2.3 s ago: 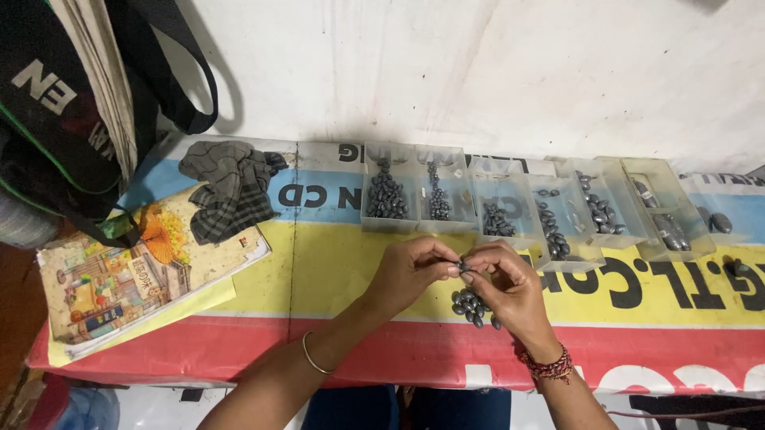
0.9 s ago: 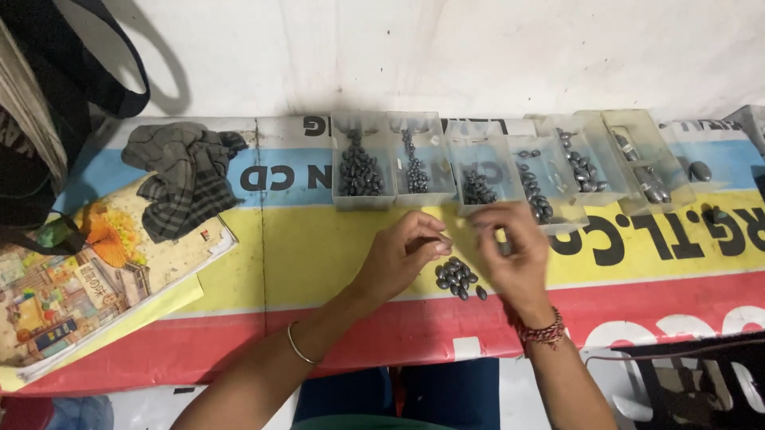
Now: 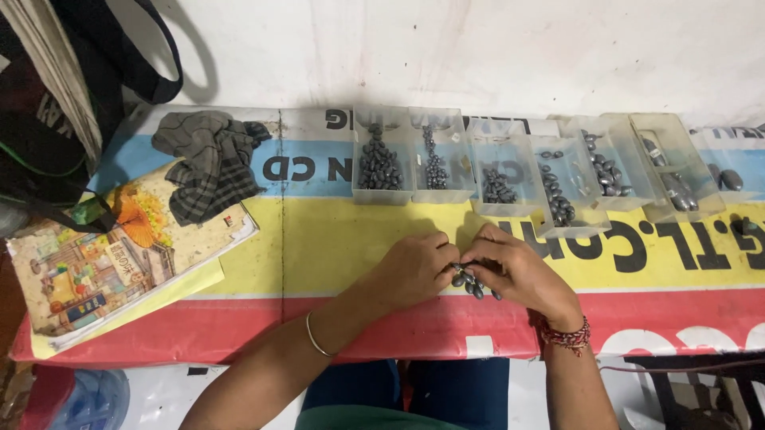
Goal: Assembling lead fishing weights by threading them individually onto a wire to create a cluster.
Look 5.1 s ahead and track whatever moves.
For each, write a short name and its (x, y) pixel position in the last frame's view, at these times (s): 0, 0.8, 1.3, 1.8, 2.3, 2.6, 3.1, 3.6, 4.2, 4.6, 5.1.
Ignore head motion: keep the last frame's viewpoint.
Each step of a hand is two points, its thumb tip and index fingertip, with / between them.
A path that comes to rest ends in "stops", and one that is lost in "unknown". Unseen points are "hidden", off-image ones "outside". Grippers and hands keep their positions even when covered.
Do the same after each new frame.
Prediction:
oval lead weight: hidden (466, 243) (451, 208) (451, 208) (458, 217) (462, 222) (469, 232) (469, 240) (471, 241) (468, 241) hidden
oval lead weight: hidden hidden hidden hidden (456, 275) (446, 247) (447, 232) (458, 238) (462, 243) (460, 240) hidden
left hand: (452, 267)/(450, 265) (458, 247)/(466, 238) (457, 238)/(470, 234) (441, 243)/(443, 238) (455, 280)/(459, 272) (444, 250)/(449, 243) (445, 236)/(450, 226) (452, 242)/(458, 233) (457, 243)/(464, 233) (457, 240)/(460, 225) (463, 287)/(473, 273)
right hand: (469, 269)/(462, 263) (476, 253)/(479, 243) (477, 236)/(476, 226) (475, 224)/(468, 215) (456, 227)/(449, 220) (466, 230)/(462, 231) (472, 240)/(471, 223) (471, 242)/(469, 230) (472, 246)/(469, 233) (456, 246)/(456, 230) (567, 205)/(572, 192)

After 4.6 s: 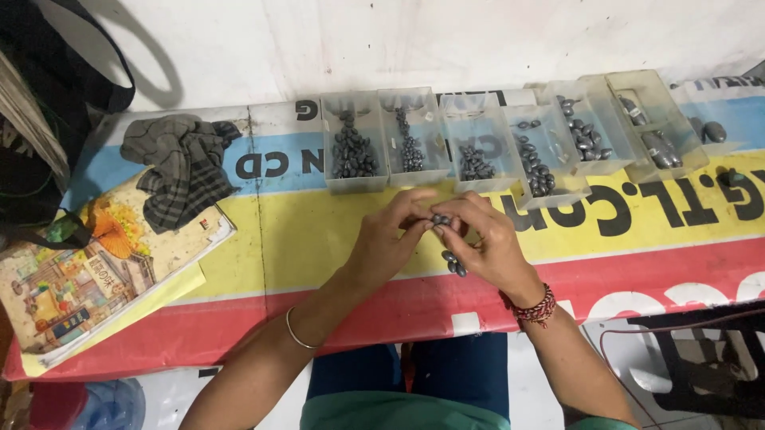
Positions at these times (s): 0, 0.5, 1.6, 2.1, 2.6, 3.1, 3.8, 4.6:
oval lead weight: hidden hidden (446, 225) (448, 223) (446, 227) (479, 206) hidden hidden
oval lead weight: hidden hidden hidden hidden hidden hidden (465, 249) (453, 227)
left hand: (433, 220)/(434, 205) (449, 266)/(457, 251) (434, 229)/(439, 218) (437, 229)/(440, 220) (441, 235)/(436, 226) (453, 234)/(452, 204) (447, 252)/(437, 259) (442, 229)/(445, 215)
right hand: (432, 226)/(430, 210) (542, 173)/(545, 159) (452, 232)/(450, 219) (452, 224)/(448, 213) (448, 233)/(444, 215) (473, 206)/(477, 200) (478, 246)/(458, 244) (458, 237)/(455, 222)

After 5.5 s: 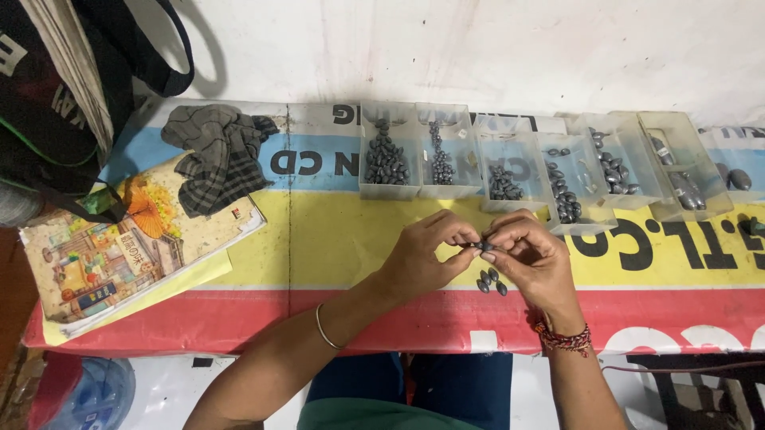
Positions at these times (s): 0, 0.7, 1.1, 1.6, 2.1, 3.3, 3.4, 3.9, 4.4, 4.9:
oval lead weight: hidden hidden hidden hidden hidden hidden hidden hidden (483, 260) (496, 240)
left hand: (473, 248)/(475, 239) (473, 251)/(477, 241) (474, 250)/(480, 240) (471, 247)/(477, 237) (469, 246)/(474, 236) (478, 244)/(480, 236) (476, 250)/(476, 240) (486, 293)/(490, 281) (469, 263)/(469, 254) (463, 257)/(470, 247)
right hand: (485, 255)/(492, 243) (491, 247)/(501, 235) (487, 247)/(492, 233) (485, 249)/(485, 230) (482, 245)/(487, 229) (515, 219)/(515, 219) (560, 206)/(562, 202) (500, 272)/(491, 266) (487, 266)/(486, 258) (492, 251)/(497, 234)

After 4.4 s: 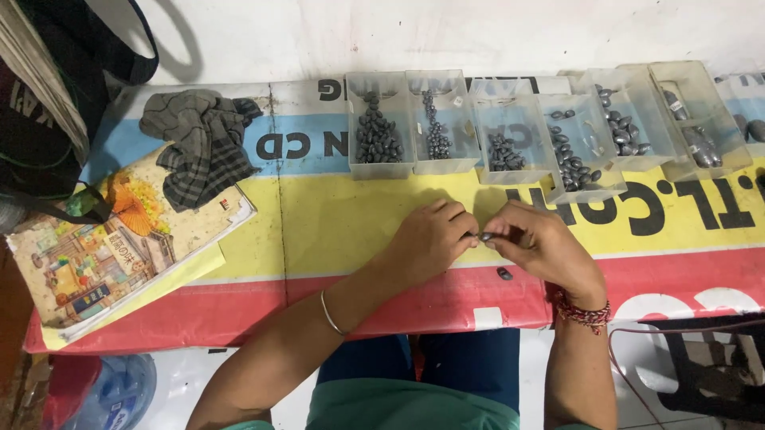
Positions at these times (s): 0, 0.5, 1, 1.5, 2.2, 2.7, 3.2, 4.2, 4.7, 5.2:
oval lead weight: (485, 236) (498, 216) (488, 215) (488, 216) (480, 212) (590, 172) hidden hidden hidden hidden
oval lead weight: hidden (468, 229) (478, 215) (478, 220) (471, 212) hidden hidden hidden hidden hidden
oval lead weight: hidden (467, 248) (467, 248) (467, 248) (467, 248) (467, 248) (464, 233) (453, 193) (446, 184) (450, 190)
oval lead weight: (504, 274) (504, 274) (504, 274) (504, 274) (504, 274) (504, 274) (498, 272) (457, 194) (451, 180) (453, 184)
left hand: (471, 240)/(471, 230) (465, 235)/(471, 223) (475, 221)/(476, 208) (473, 224)/(477, 214) (465, 212)/(470, 188) (471, 252)/(483, 230) (458, 237)/(470, 227) (453, 198)/(452, 181) (446, 190)/(443, 158) (451, 198)/(450, 170)
right hand: (490, 243)/(489, 235) (494, 227)/(498, 209) (483, 225)/(487, 207) (484, 224)/(483, 208) (475, 214)/(476, 206) (592, 174)/(600, 165) (503, 280)/(497, 261) (466, 194)/(464, 176) (459, 186)/(463, 172) (461, 194)/(467, 181)

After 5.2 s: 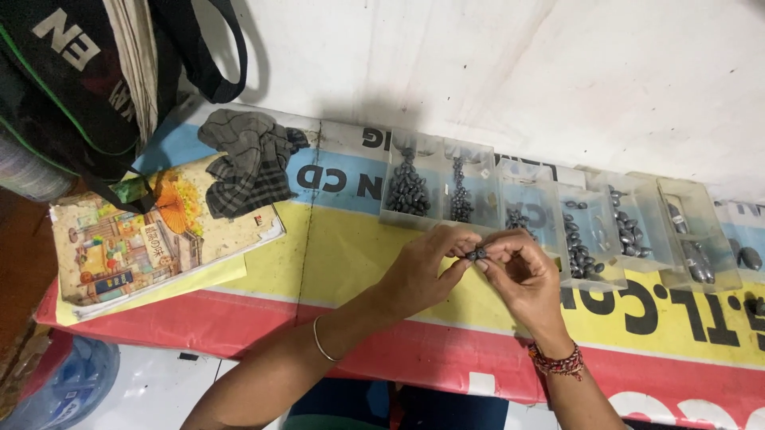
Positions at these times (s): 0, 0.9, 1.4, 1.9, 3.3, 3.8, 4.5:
clear plastic bin: (588, 239) (588, 239) (588, 239) (587, 240) (583, 214) stops
oval lead weight: (479, 253) (568, 239) (611, 231) hidden hidden hidden hidden
left hand: (469, 261)/(474, 238) (457, 260)/(467, 233) (456, 251)/(462, 235) (424, 208)/(430, 201) (402, 194)/(408, 187) (443, 236)/(447, 221) (437, 223)/(447, 216)
right hand: (479, 260)/(487, 251) (473, 260)/(469, 252) (613, 237)/(613, 226) (601, 295)/(597, 277) (555, 261)/(566, 244) (518, 246)/(520, 240) (493, 233)/(489, 226)

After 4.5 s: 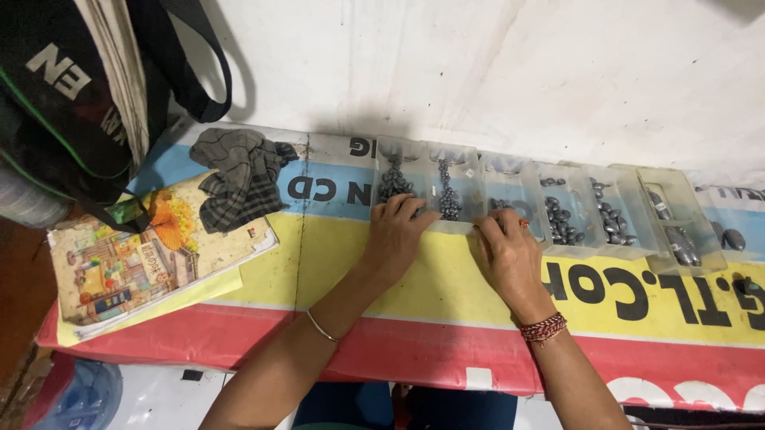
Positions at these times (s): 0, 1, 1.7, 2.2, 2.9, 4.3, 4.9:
clear plastic bin: (399, 179) (391, 243) (412, 276) (415, 278) (445, 280) (481, 268) (401, 204)
heap of small lead weights: (393, 183) (384, 258) (416, 302) (424, 300) hidden (436, 318) (436, 318)
left hand: (426, 224)/(435, 216) (371, 192)/(354, 187) (410, 193)/(427, 221) (416, 191)/(428, 221) (427, 248)/(425, 228) (412, 204)/(415, 213) (374, 174)/(372, 169)
right hand: (479, 230)/(475, 223) (402, 292)/(406, 299) (433, 336)/(433, 337) (439, 338)/(439, 335) (433, 349)/(470, 298) (521, 322)/(541, 287) (387, 243)/(369, 215)

